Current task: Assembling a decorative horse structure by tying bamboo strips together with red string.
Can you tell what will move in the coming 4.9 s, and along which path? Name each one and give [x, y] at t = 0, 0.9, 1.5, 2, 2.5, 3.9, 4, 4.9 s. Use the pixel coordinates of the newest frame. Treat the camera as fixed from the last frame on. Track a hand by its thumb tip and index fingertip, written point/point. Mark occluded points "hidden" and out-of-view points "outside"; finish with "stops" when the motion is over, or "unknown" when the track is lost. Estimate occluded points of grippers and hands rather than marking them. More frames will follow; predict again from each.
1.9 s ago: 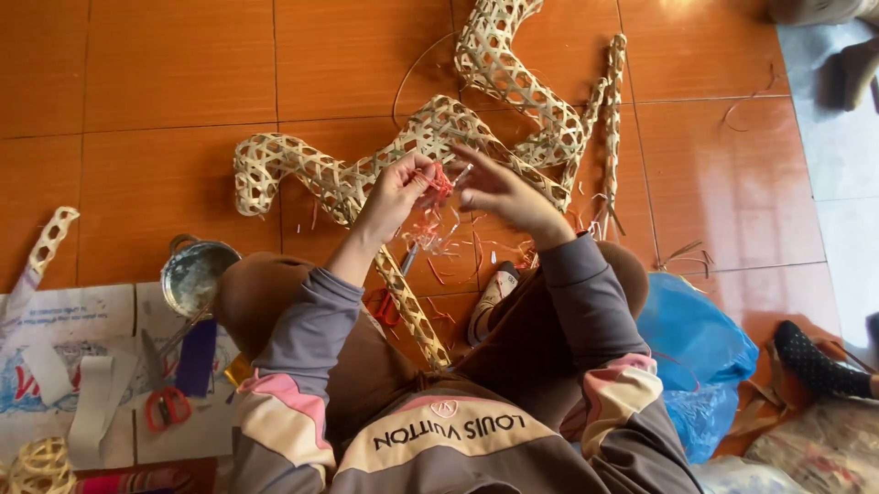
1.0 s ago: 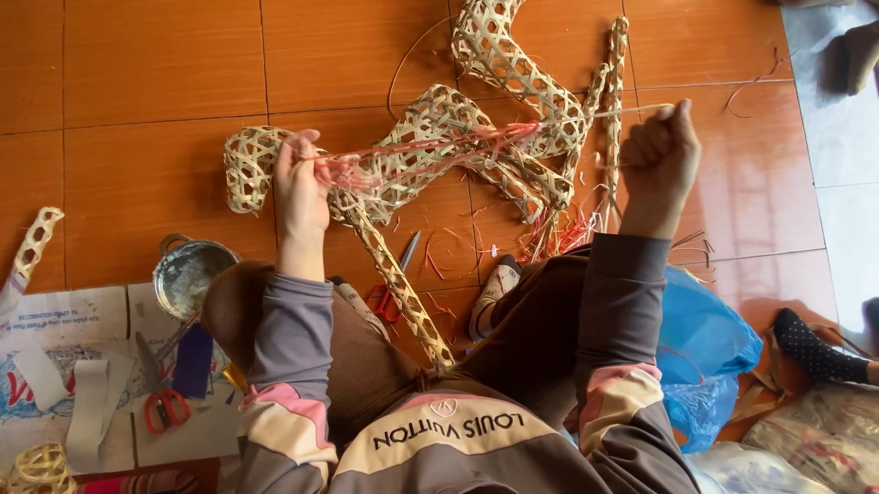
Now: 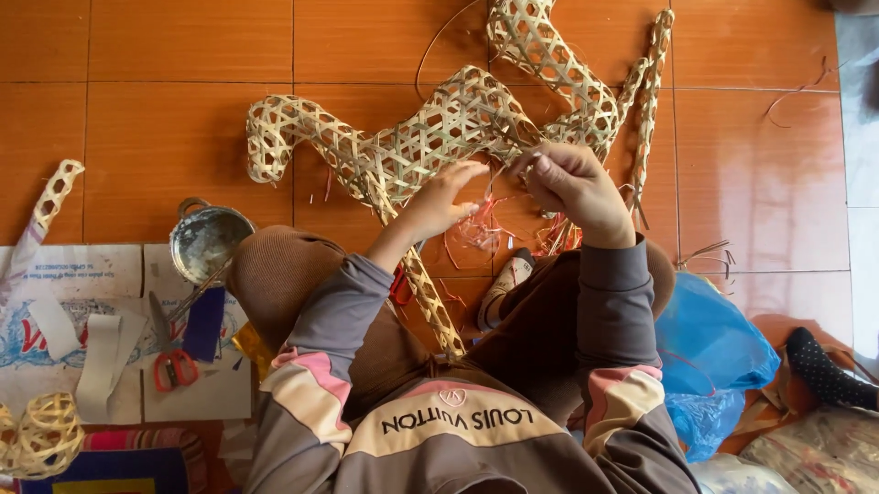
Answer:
red plastic string: [481, 217] [459, 175] [420, 196] [436, 213] [466, 209] [543, 138] [542, 146] [453, 173]
left hand: [475, 202]/[489, 165] [469, 165]/[471, 164] [434, 150]/[437, 142] [418, 181]/[423, 178] [443, 174]/[438, 153] [400, 168]/[400, 158] [398, 170]/[404, 170] [360, 130]/[359, 116]
right hand: [537, 156]/[514, 174] [576, 106]/[567, 96] [447, 198]/[442, 177] [457, 233]/[448, 221] [468, 188]/[478, 207] [787, 103]/[808, 84] [810, 113]/[833, 95] [733, 273]/[731, 267]

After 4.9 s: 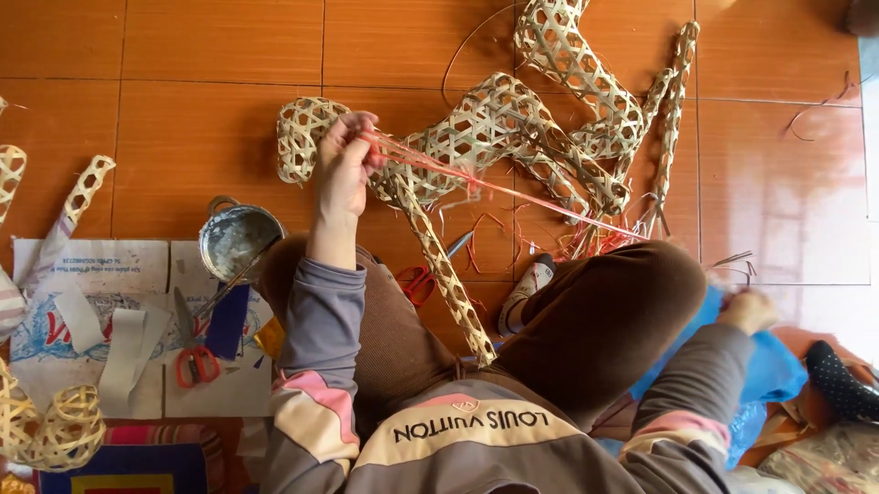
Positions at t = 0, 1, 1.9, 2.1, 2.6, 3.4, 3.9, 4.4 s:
red plastic string: [467, 178] [458, 177] [473, 192] [435, 189] [407, 202] [426, 212] [426, 206] [424, 199]
left hand: [376, 136]/[376, 122] [462, 179]/[466, 152] [419, 190]/[420, 201] [433, 197]/[438, 203] [399, 206]/[403, 205] [417, 230]/[413, 220] [421, 218]/[421, 218] [423, 216]/[420, 215]
right hand: [751, 288]/[750, 281] [476, 184]/[475, 185] [566, 159]/[571, 155] [439, 178]/[436, 148] [410, 207]/[411, 202] [430, 199]/[430, 196] [427, 193]/[422, 191] [428, 193]/[423, 189]

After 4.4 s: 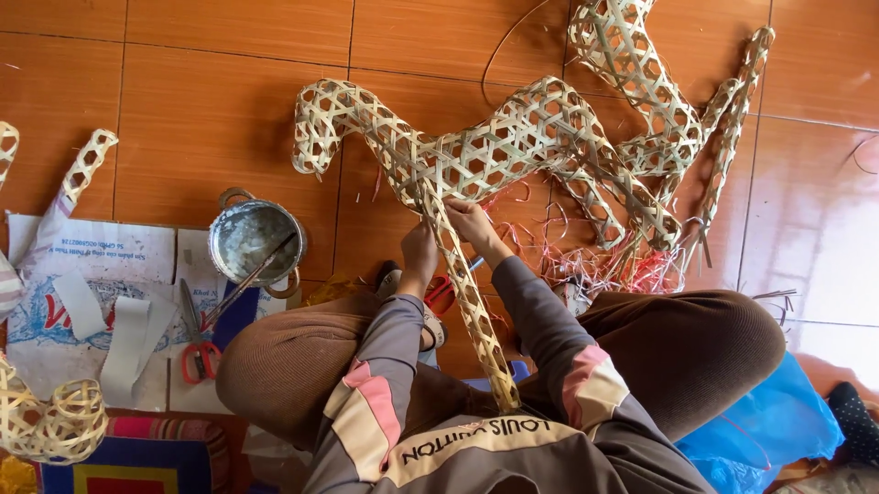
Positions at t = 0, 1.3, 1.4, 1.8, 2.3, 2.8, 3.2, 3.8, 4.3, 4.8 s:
woven bamboo horse frame with head: [488, 154] [491, 159] [492, 158] [496, 155] [501, 149] [503, 147] [504, 143] [508, 153] [497, 160] [496, 157]
red plastic string: [439, 210] [434, 203] [435, 202] [432, 201] [438, 184] [437, 188] [440, 185] [442, 196] [461, 203] [439, 204]
left hand: [437, 227]/[434, 225] [443, 210]/[437, 202] [443, 206]/[438, 203] [432, 203]/[431, 199] [432, 190]/[435, 184] [430, 189]/[424, 194] [432, 173]/[431, 190] [435, 202]/[436, 203] [445, 214]/[444, 210] [439, 202]/[442, 201]
right hand: [445, 205]/[439, 200] [441, 197]/[440, 202] [439, 196]/[436, 198] [439, 205]/[437, 202] [442, 186]/[433, 182] [449, 186]/[456, 189] [455, 172]/[450, 181] [449, 199]/[447, 200] [484, 180]/[486, 181] [445, 211]/[443, 202]

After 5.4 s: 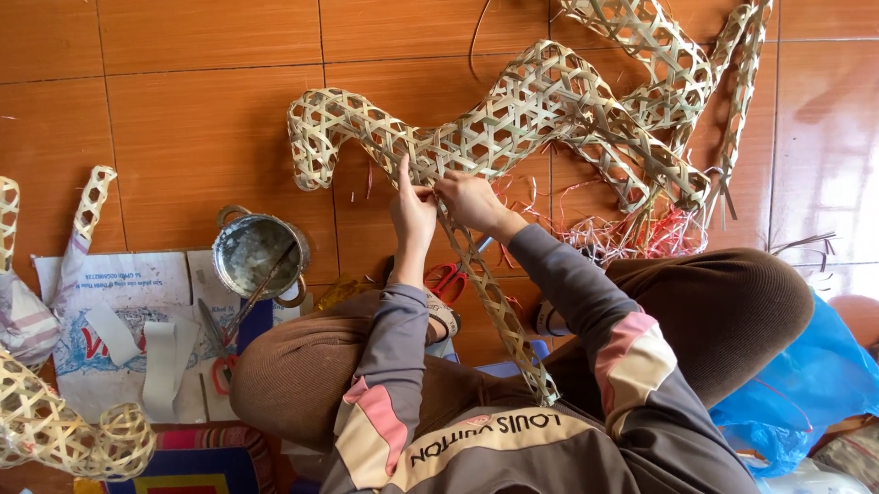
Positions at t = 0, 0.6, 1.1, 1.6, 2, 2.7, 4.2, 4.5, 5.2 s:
red plastic string: [433, 192] [435, 191] [429, 192] [435, 185] [444, 184] [444, 180] [525, 206] [484, 181] [507, 192]
red-handled scissors: [455, 272] [455, 272] [455, 272] [472, 253] [484, 245] [503, 220] [557, 219] [541, 242] [438, 296]
left hand: [431, 198]/[407, 156] [430, 194]/[417, 150] [426, 198]/[423, 165] [443, 194]/[439, 180] [447, 190]/[442, 183] [449, 170]/[448, 157] [508, 208]/[515, 205] [463, 165]/[462, 163] [493, 206]/[494, 207]
right hand: [439, 193]/[441, 194] [435, 192]/[433, 190] [486, 161]/[489, 127] [458, 274]/[463, 253] [485, 259]/[490, 247] [488, 239]/[504, 223] [533, 225]/[549, 229] [551, 225]/[549, 233] [517, 199]/[506, 182]

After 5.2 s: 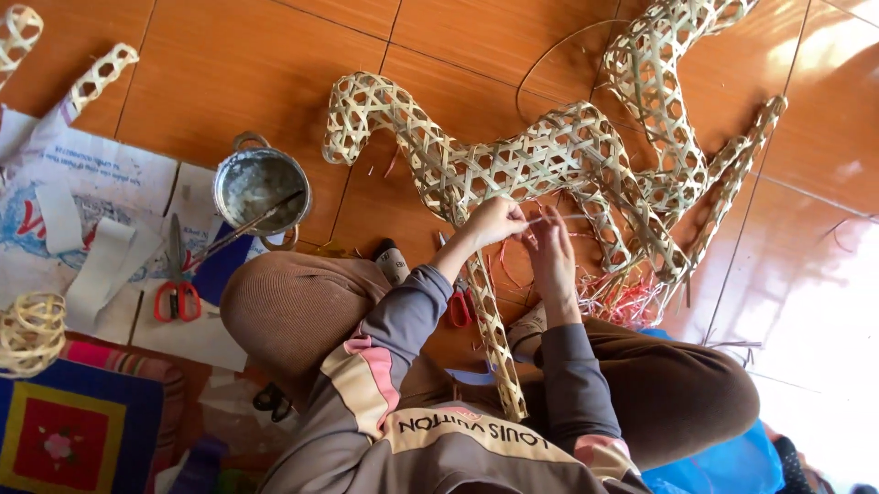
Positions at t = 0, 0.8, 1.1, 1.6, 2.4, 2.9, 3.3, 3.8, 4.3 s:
woven bamboo horse frame with head: [515, 165] [512, 169] [527, 141] [556, 71] [561, 107] [569, 92] [568, 95] [587, 100] [593, 107]
red plastic string: [543, 218] [462, 252] [470, 248] [491, 162] [483, 182] [509, 189] [511, 194] [505, 163] [502, 165]
left hand: [523, 227]/[523, 228] [426, 152]/[422, 163] [434, 116]/[430, 123] [480, 89]/[482, 90] [490, 138]/[487, 111] [489, 140]/[509, 124] [502, 154]/[507, 164] [496, 171]/[508, 129] [480, 174]/[499, 157]
right hand: [553, 227]/[545, 208] [467, 255]/[458, 263] [467, 261]/[465, 283] [499, 195]/[496, 209] [489, 207]/[470, 213] [524, 195]/[523, 187] [540, 186]/[540, 191] [496, 173]/[493, 179] [498, 165]/[496, 162]

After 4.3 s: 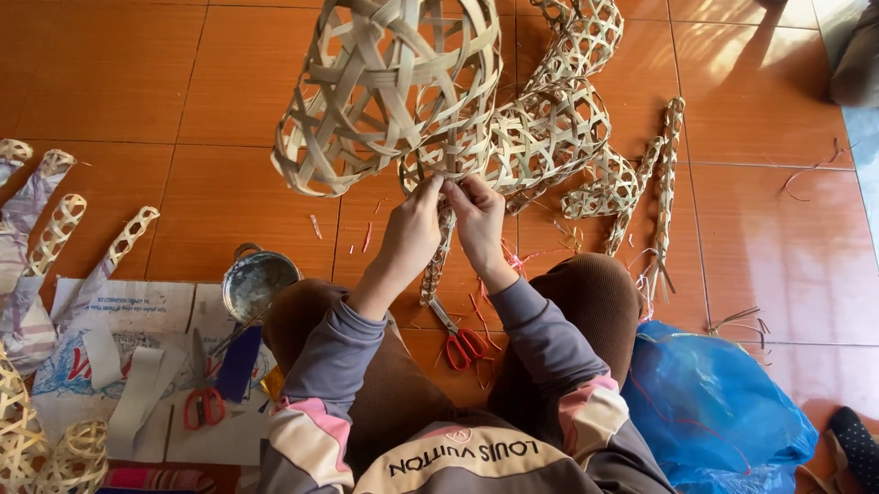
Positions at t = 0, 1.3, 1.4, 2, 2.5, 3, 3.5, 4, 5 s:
woven bamboo horse frame with head: [522, 141] [517, 134] [518, 132] [523, 135] [519, 134] [508, 123] [513, 128] [537, 144] [524, 141]
red plastic string: [448, 182] [460, 189] [457, 190] [458, 198] [451, 193] [460, 190] [468, 196] [471, 208] [468, 200]
left hand: [433, 193]/[445, 178] [454, 192]/[456, 189] [453, 193]/[456, 189] [457, 200]/[450, 205] [446, 196]/[448, 197] [445, 207]/[447, 215] [452, 206]/[461, 207] [458, 215]/[460, 220] [467, 201]/[466, 197]
right hand: [445, 183]/[442, 181] [456, 203]/[455, 201] [455, 200]/[453, 197] [458, 199]/[462, 200] [455, 194]/[454, 193] [470, 181]/[478, 188] [481, 192]/[483, 199] [485, 208]/[490, 216] [472, 213]/[467, 209]

